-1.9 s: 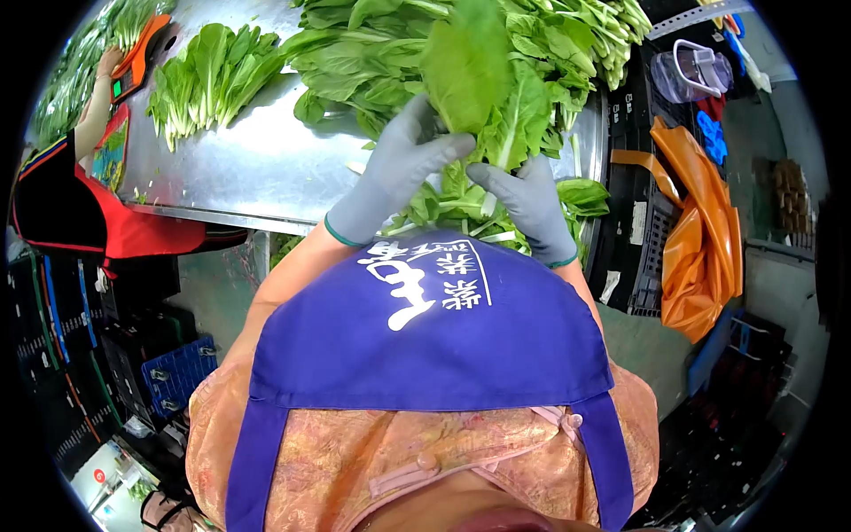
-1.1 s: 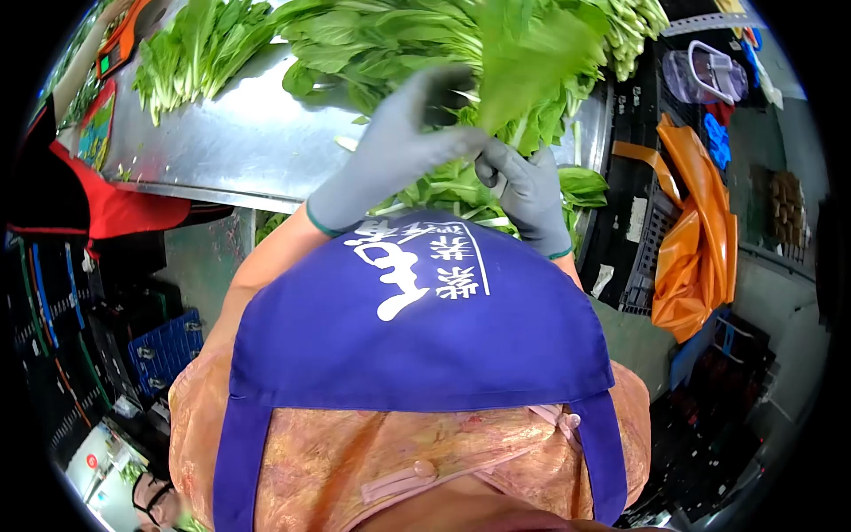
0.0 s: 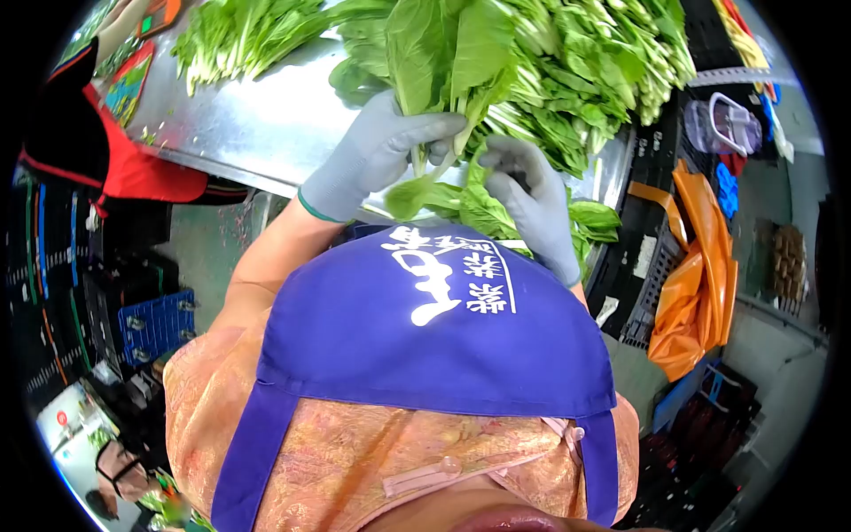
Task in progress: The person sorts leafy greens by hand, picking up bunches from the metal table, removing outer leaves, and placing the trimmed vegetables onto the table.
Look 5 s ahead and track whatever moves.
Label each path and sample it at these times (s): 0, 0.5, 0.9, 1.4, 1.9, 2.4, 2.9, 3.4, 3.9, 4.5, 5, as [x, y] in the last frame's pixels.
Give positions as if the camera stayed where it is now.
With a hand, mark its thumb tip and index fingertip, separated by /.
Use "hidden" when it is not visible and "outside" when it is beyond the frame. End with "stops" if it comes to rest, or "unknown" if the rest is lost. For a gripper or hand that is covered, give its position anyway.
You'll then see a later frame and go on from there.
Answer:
bunch of leafy greens: [445, 66] [464, 59] [430, 63] [447, 67] [466, 92] [387, 102] [373, 89] [430, 56] [386, 36] [453, 47] [399, 38]
left hand: [452, 114]/[455, 125] [480, 120]/[478, 127] [474, 135]/[476, 134] [484, 144]/[485, 128] [493, 150]/[493, 126] [417, 146]/[426, 132] [413, 136]/[415, 125] [480, 121]/[473, 99] [427, 90]/[427, 60] [482, 116]/[473, 84] [439, 110]/[454, 96]
right hand: [489, 181]/[491, 149] [488, 172]/[487, 143] [534, 133]/[526, 113] [503, 160]/[506, 123] [493, 167]/[495, 135] [515, 119]/[516, 100] [537, 109]/[542, 94] [510, 132]/[498, 125] [502, 180]/[500, 154] [481, 134]/[497, 127] [509, 122]/[505, 113]

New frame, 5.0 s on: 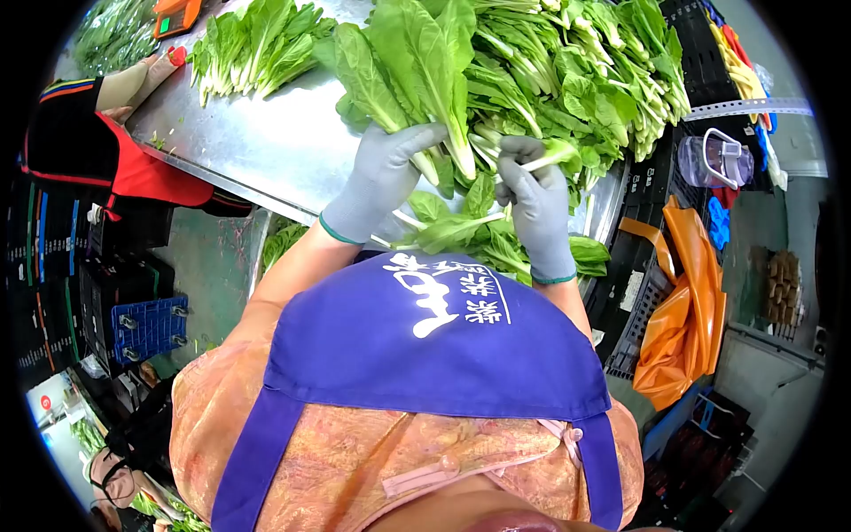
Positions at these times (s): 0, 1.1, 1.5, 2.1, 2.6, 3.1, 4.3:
bunch of leafy greens: [406, 77] [405, 102] [445, 92] [424, 102] [417, 105] [397, 129] [278, 44]
left hand: [438, 148]/[453, 136] [460, 154]/[457, 136] [464, 156]/[464, 136] [451, 154]/[456, 142] [441, 158]/[449, 138] [386, 190]/[391, 156] [317, 59]/[311, 54]
right hand: [503, 163]/[499, 153] [477, 168]/[474, 177] [477, 163]/[471, 177] [496, 157]/[484, 165] [475, 159]/[467, 170] [444, 209]/[457, 205] [467, 217]/[465, 196]

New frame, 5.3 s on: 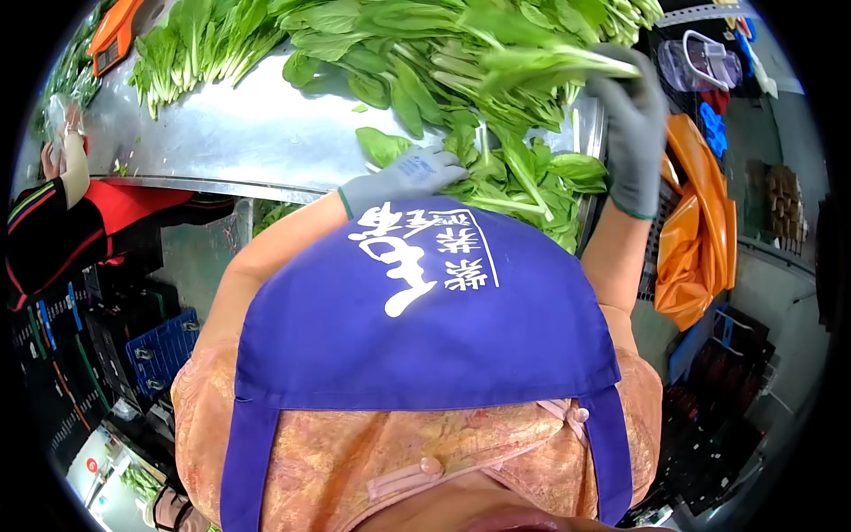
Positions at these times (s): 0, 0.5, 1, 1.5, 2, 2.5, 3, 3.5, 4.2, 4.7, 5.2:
bunch of leafy greens: [539, 60] [416, 59] [351, 20] [451, 17] [442, 29] [443, 45] [423, 43] [395, 61] [326, 47] [316, 63] [378, 31]
left hand: [445, 197]/[465, 172] [449, 106]/[450, 94] [384, 54]/[391, 46] [453, 98]/[439, 73] [456, 103]/[450, 77] [451, 112]/[452, 97] [446, 105]/[448, 94] [425, 119]/[429, 112] [378, 87]/[389, 87] [381, 85]/[388, 72] [427, 83]/[425, 85]
right hand: [592, 75]/[592, 53] [480, 129]/[469, 112] [480, 167]/[476, 148] [457, 109]/[461, 97] [461, 115]/[462, 107] [462, 115]/[460, 99] [460, 118]/[457, 99] [435, 141]/[434, 120] [509, 72]/[512, 64] [561, 65]/[568, 45] [441, 113]/[442, 96]

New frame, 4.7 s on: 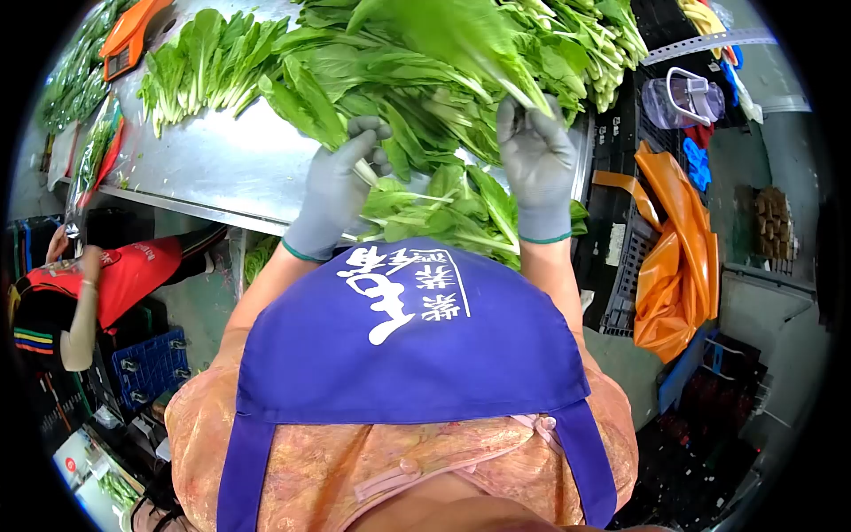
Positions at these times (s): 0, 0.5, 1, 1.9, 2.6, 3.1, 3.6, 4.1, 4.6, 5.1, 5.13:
bunch of leafy greens: [312, 109] [370, 84] [369, 93] [329, 93] [428, 63] [377, 84] [419, 82] [412, 87] [300, 102] [277, 104] [278, 104]
left hand: [371, 134]/[378, 121] [411, 137]/[411, 137] [401, 138]/[405, 136] [397, 145]/[405, 128] [438, 129]/[433, 111] [422, 138]/[424, 129] [427, 143]/[427, 133] [427, 141]/[425, 134] [326, 147]/[332, 130] [318, 138]/[329, 132] [320, 137]/[331, 133]
right hand: [538, 117]/[546, 97] [424, 164]/[426, 147] [417, 165]/[418, 148] [469, 131]/[460, 113] [435, 156]/[445, 129] [441, 151]/[446, 133] [439, 149]/[441, 150] [450, 145]/[440, 137] [435, 141]/[431, 129] [393, 153]/[407, 114] [395, 150]/[405, 114]

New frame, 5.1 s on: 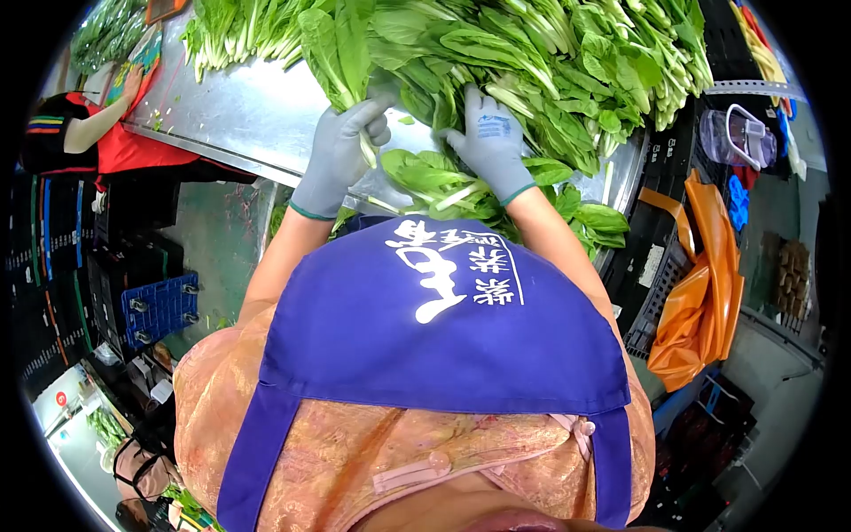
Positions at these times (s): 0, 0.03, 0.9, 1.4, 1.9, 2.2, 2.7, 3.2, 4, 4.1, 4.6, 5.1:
bunch of leafy greens: [339, 60] [341, 60] [517, 98] [572, 136] [565, 80] [475, 32] [402, 0] outside [487, 37] [480, 37] [409, 30] [448, 44]
left hand: [379, 103]/[391, 99] [381, 102]/[393, 100] [501, 159]/[505, 146] [533, 188]/[541, 161] [535, 139]/[532, 105] [498, 107]/[484, 79] [452, 72]/[449, 43] [485, 82]/[472, 36] [505, 107]/[497, 74] [498, 105]/[495, 82] [470, 94]/[482, 80] [486, 111]/[496, 90]
right hand: [450, 130]/[471, 94] [452, 128]/[469, 93] [594, 166]/[577, 147] [611, 245]/[615, 219] [532, 162]/[548, 147] [518, 145]/[518, 142] [509, 208]/[523, 185] [523, 125]/[536, 122] [511, 131]/[516, 116] [515, 133]/[515, 120] [530, 128]/[527, 115] [490, 152]/[487, 121]

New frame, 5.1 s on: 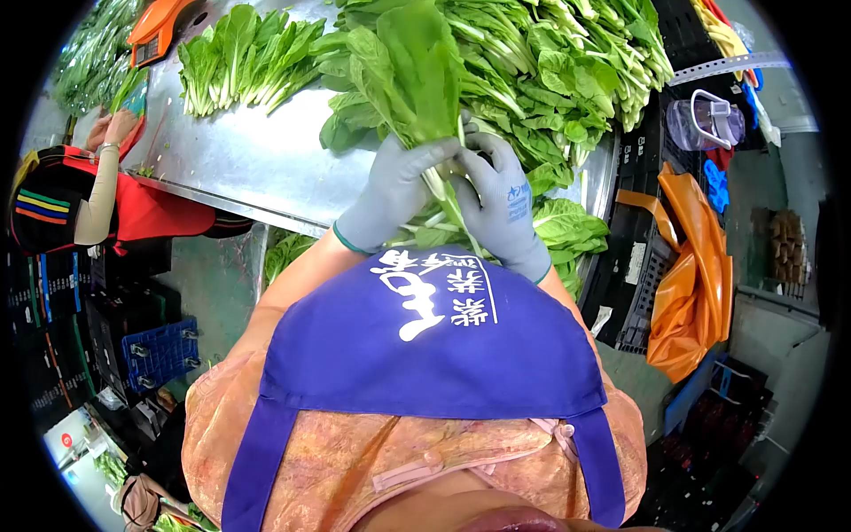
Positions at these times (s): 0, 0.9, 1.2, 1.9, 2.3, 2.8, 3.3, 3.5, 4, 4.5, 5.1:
bunch of leafy greens: [412, 82] [429, 121] [475, 132] [408, 108] [391, 107] [360, 95] [409, 109] [447, 110] [421, 87] [416, 75] [382, 86]
left hand: [451, 141]/[460, 120] [450, 171]/[461, 162] [478, 190]/[495, 175] [455, 177]/[464, 158] [420, 130]/[438, 126] [389, 132]/[410, 121] [433, 152]/[452, 145] [467, 177]/[481, 157] [454, 156]/[465, 141] [446, 149]/[438, 116] [446, 151]/[436, 117]
right hand: [461, 178]/[454, 150] [539, 203]/[534, 192] [515, 205]/[504, 195] [480, 176]/[491, 173] [525, 170]/[527, 162] [525, 215]/[520, 201] [582, 219]/[575, 202] [577, 181]/[568, 165] [480, 182]/[485, 159] [470, 167]/[471, 135] [487, 148]/[483, 135]

